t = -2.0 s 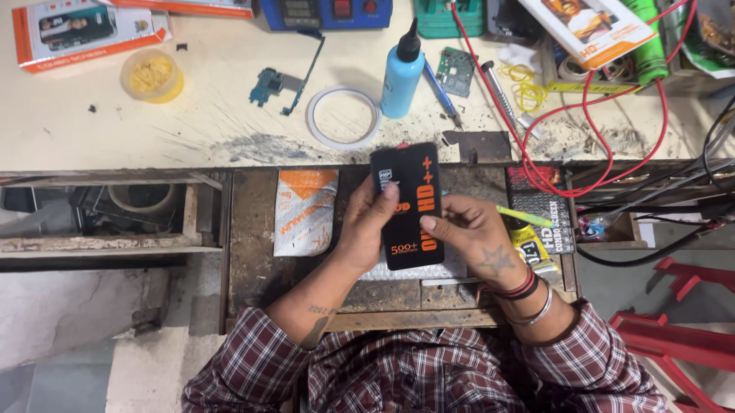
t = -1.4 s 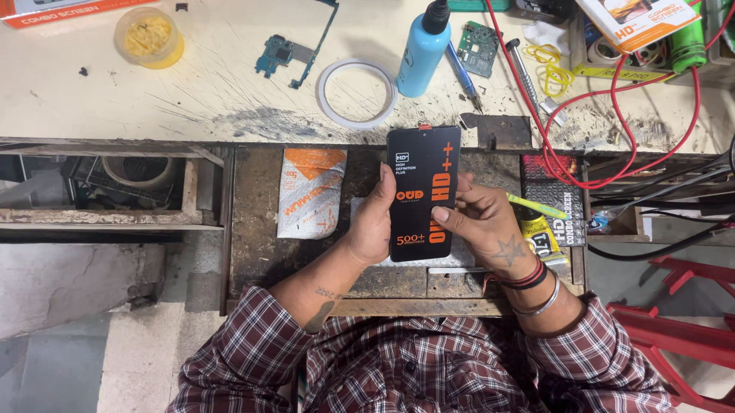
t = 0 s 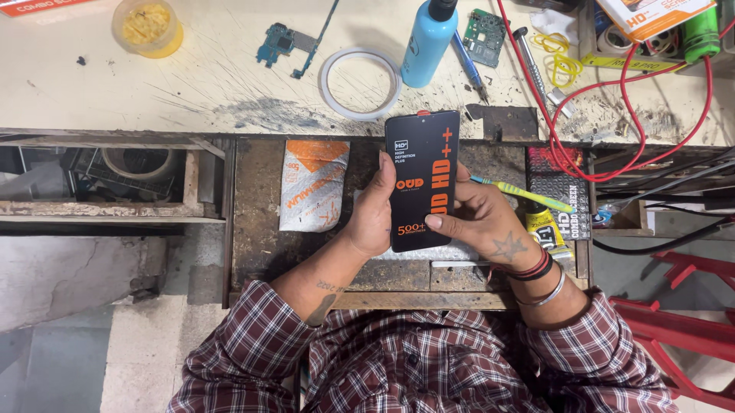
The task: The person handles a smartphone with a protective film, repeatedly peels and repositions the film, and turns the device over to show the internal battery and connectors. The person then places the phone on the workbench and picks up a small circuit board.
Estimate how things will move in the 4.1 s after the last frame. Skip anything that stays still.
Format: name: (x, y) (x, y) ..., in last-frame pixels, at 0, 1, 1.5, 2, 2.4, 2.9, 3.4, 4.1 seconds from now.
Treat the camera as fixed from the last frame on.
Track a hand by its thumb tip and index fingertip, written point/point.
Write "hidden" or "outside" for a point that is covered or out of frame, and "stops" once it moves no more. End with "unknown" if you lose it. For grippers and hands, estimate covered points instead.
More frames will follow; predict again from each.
smartphone with printed screen film: (421, 181) (468, 162) (431, 171) (394, 155) (402, 161) (414, 165) (424, 172) (423, 173)
left hand: (377, 152)/(448, 151) (452, 178)/(446, 127) (479, 209)/(444, 124) (396, 162)/(428, 108) (403, 165)/(439, 121) (408, 166)/(448, 131) (415, 173)/(458, 137) (413, 174)/(455, 138)
right hand: (431, 223)/(420, 207) (460, 204)/(461, 190) (455, 227)/(465, 189) (471, 217)/(486, 183) (465, 210)/(477, 191) (477, 213)/(492, 197) (493, 211)/(505, 204) (490, 208)/(502, 201)

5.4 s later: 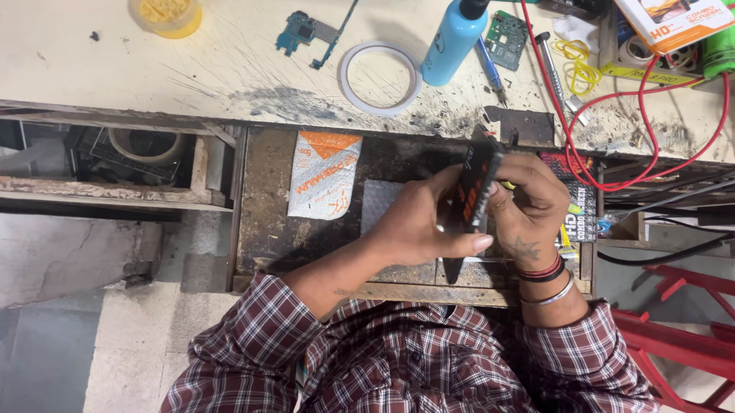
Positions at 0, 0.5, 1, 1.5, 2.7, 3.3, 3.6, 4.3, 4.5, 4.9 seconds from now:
smartphone with printed screen film: (471, 201) (480, 204) (488, 212) (487, 212) (484, 197) (486, 197) (489, 203) stops
left hand: (483, 243)/(474, 184) (487, 231)/(504, 187) (500, 238)/(515, 193) (500, 237)/(515, 192) (497, 222)/(502, 177) (508, 227)/(510, 175) (508, 235)/(506, 163) (508, 231)/(511, 164) (515, 230)/(511, 163) (517, 235)/(511, 163)
right hand: (482, 183)/(490, 171) (505, 185)/(515, 173) (506, 187)/(517, 179) (504, 185)/(517, 178) (514, 192)/(512, 160) (524, 191)/(513, 161) (518, 192)/(515, 162) (535, 192)/(521, 161) (540, 188)/(521, 166) (540, 192)/(522, 168)

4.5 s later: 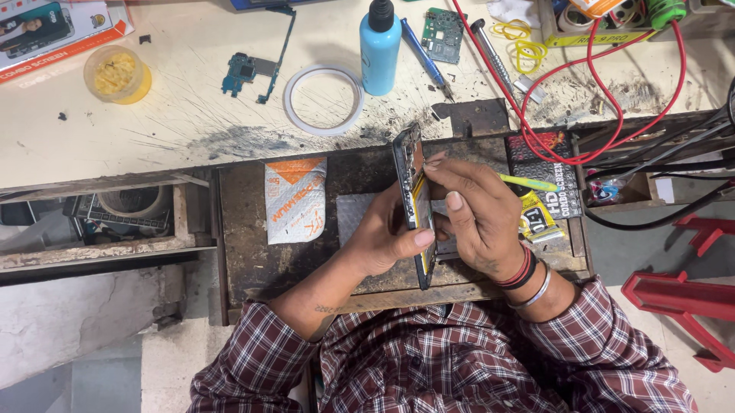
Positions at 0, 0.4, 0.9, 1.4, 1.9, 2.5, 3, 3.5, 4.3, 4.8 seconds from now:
smartphone with printed screen film: (415, 205) (416, 208) (392, 189) (388, 194) (356, 195) (388, 193) stops
left hand: (433, 234)/(438, 165) (436, 239)/(438, 166) (432, 225)/(406, 153) (392, 209)/(382, 167) (358, 179)/(366, 163) (390, 180)/(400, 161) (393, 182)/(403, 165) stops
right hand: (451, 190)/(435, 171) (451, 194)/(435, 173) (426, 255)/(422, 212) (425, 230)/(427, 212) (408, 204)/(396, 193) (428, 195)/(420, 187) (429, 199)/(422, 190) stops

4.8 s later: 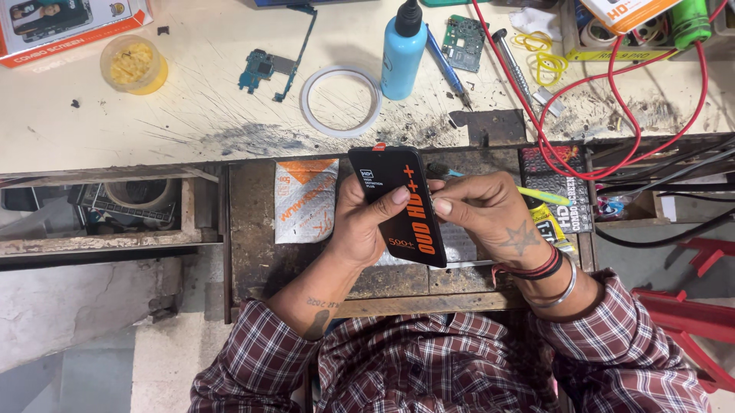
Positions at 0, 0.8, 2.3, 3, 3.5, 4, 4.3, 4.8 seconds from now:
smartphone with printed screen film: (399, 205) (398, 205) (397, 204) (396, 204) (394, 201) (402, 185) (395, 186) (380, 180)
left hand: (406, 191)/(416, 177) (406, 189)/(416, 177) (405, 190)/(417, 176) (405, 190)/(415, 177) (401, 187)/(409, 172) (380, 187)/(420, 163) (376, 175)/(419, 159) (354, 169)/(403, 154)
right hand: (438, 206)/(431, 202) (439, 206)/(432, 203) (438, 205)/(432, 202) (438, 206)/(432, 203) (448, 201)/(432, 195) (427, 207)/(419, 198) (421, 212)/(412, 202) (432, 203)/(416, 194)

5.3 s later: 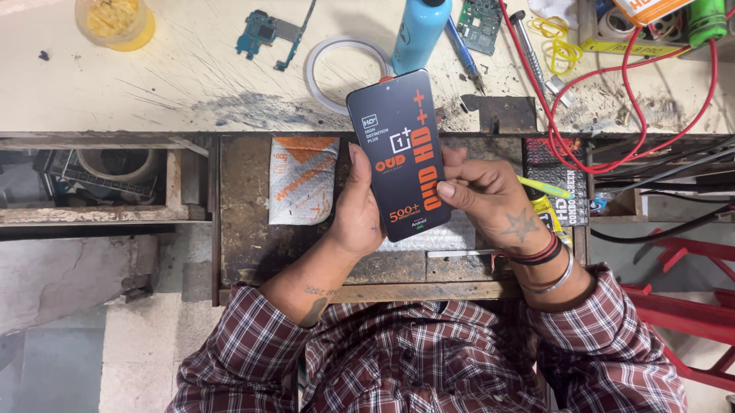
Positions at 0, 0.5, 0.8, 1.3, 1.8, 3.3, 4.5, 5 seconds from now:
smartphone with printed screen film: (401, 156) (398, 159) (402, 160) (404, 161) (403, 162) (396, 164) (411, 144) (417, 119)
left hand: (345, 145)/(434, 132) (349, 149)/(435, 143) (353, 149)/(433, 143) (357, 148)/(438, 145) (356, 149)/(435, 144) (342, 147)/(431, 145) (363, 118)/(449, 116) (369, 92)/(441, 82)
right hand: (440, 190)/(422, 180) (425, 217)/(412, 206) (421, 228)/(408, 213) (422, 228)/(414, 221) (422, 229)/(409, 212) (433, 218)/(414, 215) unknown

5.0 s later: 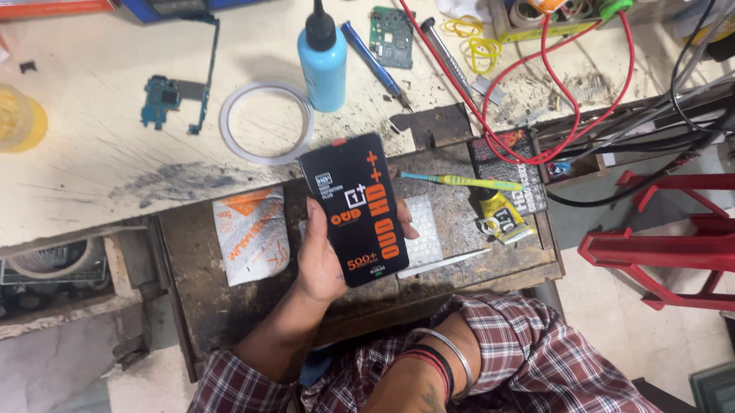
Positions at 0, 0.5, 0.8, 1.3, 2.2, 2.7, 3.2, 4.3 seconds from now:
smartphone with printed screen film: (355, 210) (362, 206) (366, 226) (381, 210) (391, 237) (386, 238) (383, 240) (360, 249)
blue bottle with black nozzle: (323, 65) (323, 65) (323, 65) (323, 65) (323, 65) (323, 65) (323, 65) (238, 53)
left hand: (300, 200)/(372, 163) (305, 186)/(397, 171) (312, 210)/(394, 198) (331, 194)/(407, 175) (341, 221)/(418, 198) (333, 223)/(414, 196) (329, 226)/(408, 197) (314, 234)/(381, 215)

